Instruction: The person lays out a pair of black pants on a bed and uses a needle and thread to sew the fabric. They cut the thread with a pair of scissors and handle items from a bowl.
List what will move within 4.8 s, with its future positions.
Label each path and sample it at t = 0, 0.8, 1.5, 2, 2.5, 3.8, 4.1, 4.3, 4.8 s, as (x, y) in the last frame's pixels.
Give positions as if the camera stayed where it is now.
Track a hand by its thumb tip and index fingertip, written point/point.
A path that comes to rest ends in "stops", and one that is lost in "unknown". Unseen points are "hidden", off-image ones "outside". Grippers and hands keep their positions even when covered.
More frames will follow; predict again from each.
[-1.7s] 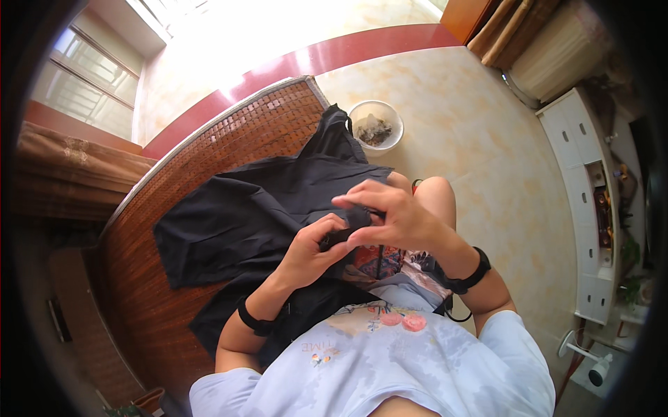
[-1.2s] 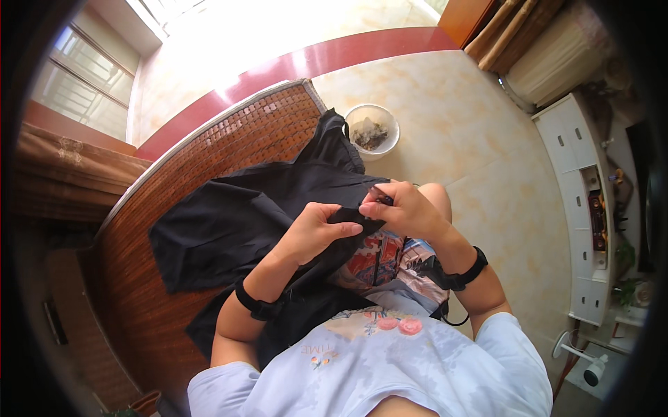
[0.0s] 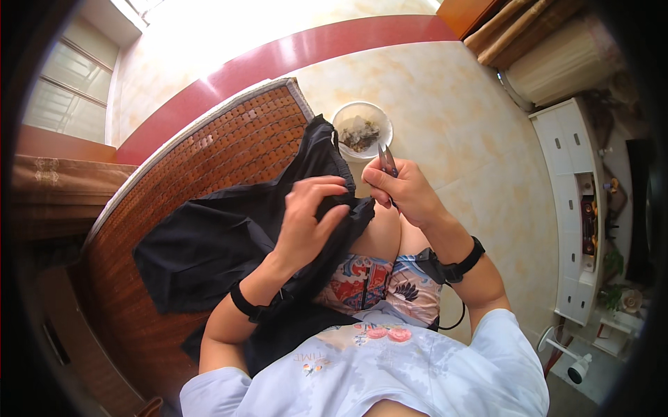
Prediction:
black pants: (256, 235) (315, 202) (310, 188) (302, 246) (301, 255) (253, 315) stops
small black thread scissors: (387, 164) (377, 223) (552, 190) (443, 92) (429, 92) hidden hidden (483, 383) (505, 356)
left hand: (339, 207)/(341, 187) (376, 221)/(372, 225) (370, 166)/(360, 164) (377, 242)/(373, 250) (289, 226)/(289, 239) (548, 281)/(547, 275) (573, 267)/(571, 262) (579, 274)/(577, 271) (584, 296)/(582, 291)
right hand: (366, 167)/(366, 177) (392, 225)/(399, 220) (555, 193)/(554, 193) (426, 80)/(422, 90) (415, 85)/(409, 88) (365, 241)/(372, 228) (452, 355)/(452, 351) (490, 377)/(485, 374) (509, 389)/(504, 388)

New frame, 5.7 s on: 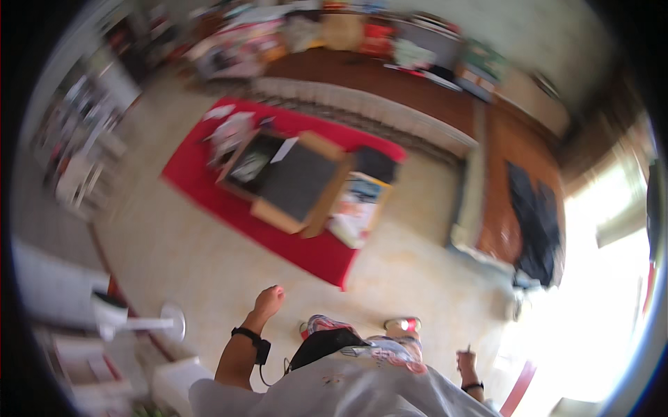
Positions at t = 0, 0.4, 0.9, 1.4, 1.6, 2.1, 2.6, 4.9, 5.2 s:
black pants: (535, 229) (535, 229) (535, 229) (541, 239) (540, 240) (557, 232) (550, 246) (544, 248) (544, 248)
small black thread scissors: (469, 351) (501, 365) (508, 357) (528, 313) (534, 295) (540, 286) (545, 275) (535, 291) (530, 289)
left hand: (283, 291)/(281, 289) (448, 252)/(445, 248) (530, 233)/(528, 230) (561, 237)/(557, 224) (560, 244)/(556, 241) (561, 245)/(561, 246) (545, 255)/(543, 256) (569, 216)/(571, 216) (576, 217)/(578, 218)
right hand: (457, 349)/(457, 352) (500, 362)/(497, 364) (510, 353)/(506, 355) (530, 308)/(527, 309) (535, 290)/(535, 291) (559, 252)/(566, 253) (545, 268)/(544, 268) (537, 287)/(534, 291) (533, 286)/(529, 290)

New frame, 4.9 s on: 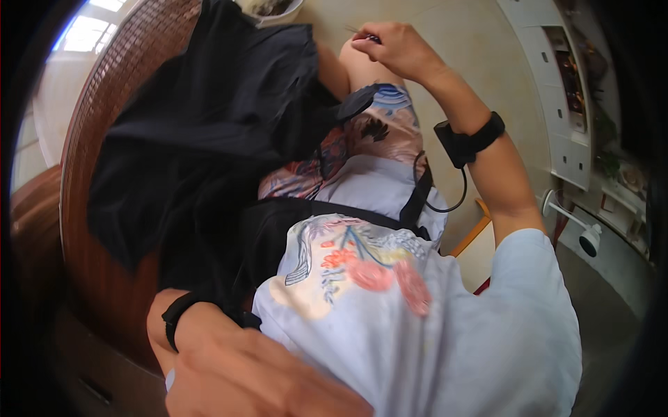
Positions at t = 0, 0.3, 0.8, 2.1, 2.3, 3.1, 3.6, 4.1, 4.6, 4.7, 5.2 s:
black pants: (214, 141) (214, 141) (214, 141) (214, 141) (184, 127) (171, 107) (146, 107) (136, 104) (144, 120) (140, 123) (121, 127)
small black thread scissors: (367, 36) (368, 53) (361, 62) (373, 66) (370, 65) (357, 61) (299, 106) (298, 86) (319, 59) (331, 30) (320, 59)
left hand: (285, 416)/outside outside outside (294, 92)/(292, 99) (295, 109)/(290, 105) (278, 107)/(286, 113) (269, 104)/(282, 105) (275, 100)/(288, 99) (287, 109)/(298, 117) (275, 106)/(294, 115) (269, 98)/(278, 98)
right hand: (355, 40)/(356, 36) (355, 54)/(361, 50) (357, 63)/(360, 58) (355, 65)/(358, 56) (342, 107)/(328, 76) (348, 68)/(342, 69) (309, 113)/(319, 124) (301, 95)/(312, 109) (301, 57)/(297, 86) (304, 49)/(295, 50) (299, 71)/(303, 64)

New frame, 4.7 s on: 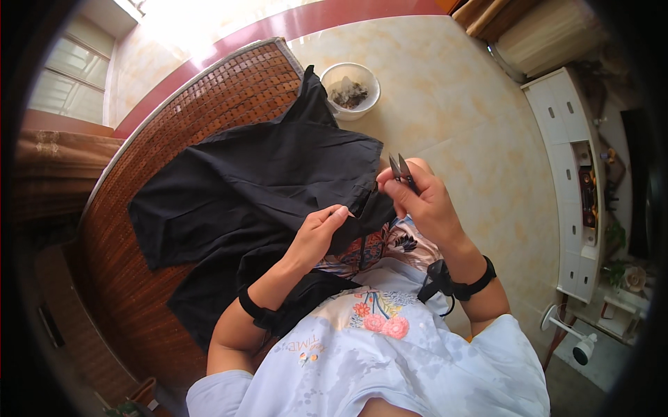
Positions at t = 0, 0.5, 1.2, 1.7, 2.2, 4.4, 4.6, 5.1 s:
small black thread scissors: (404, 175) (388, 186) (361, 210) (358, 211) (380, 196) (381, 187) (378, 197) (351, 213)
left hand: (345, 208)/(355, 218) (344, 203)/(350, 204) (341, 205)/(344, 208) (339, 200)/(342, 202) (343, 207)/(350, 209) (331, 212)/(333, 214) (327, 204)/(331, 203) (331, 210)/(334, 208)
right hand: (384, 185)/(376, 180) (371, 191)/(374, 184) (362, 220)/(364, 237) (360, 222)/(362, 239) (368, 198)/(366, 216) (364, 193)/(365, 183) (370, 201)/(364, 205) (351, 224)/(355, 242)

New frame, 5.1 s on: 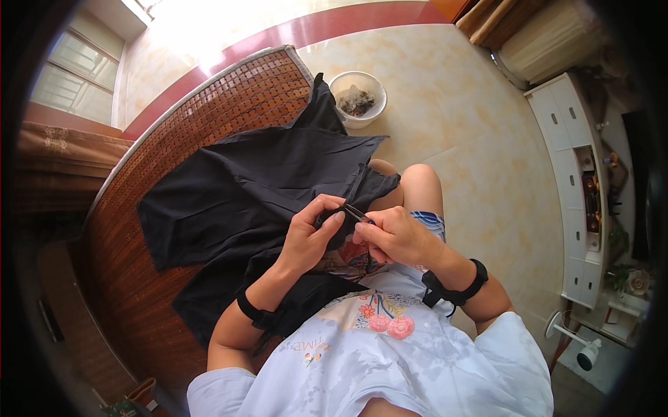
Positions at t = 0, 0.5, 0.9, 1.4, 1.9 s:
small black thread scissors: (359, 215) (370, 209) (358, 218) (367, 196) (388, 175)
left hand: (340, 212)/(343, 210) (338, 211)/(343, 209) (335, 207)/(341, 207) (340, 223)/(339, 220) (329, 204)/(332, 209)
right hand: (360, 225)/(363, 242) (364, 217)/(367, 236) (357, 228)/(362, 246) (363, 188)/(357, 180) (377, 181)/(374, 179)

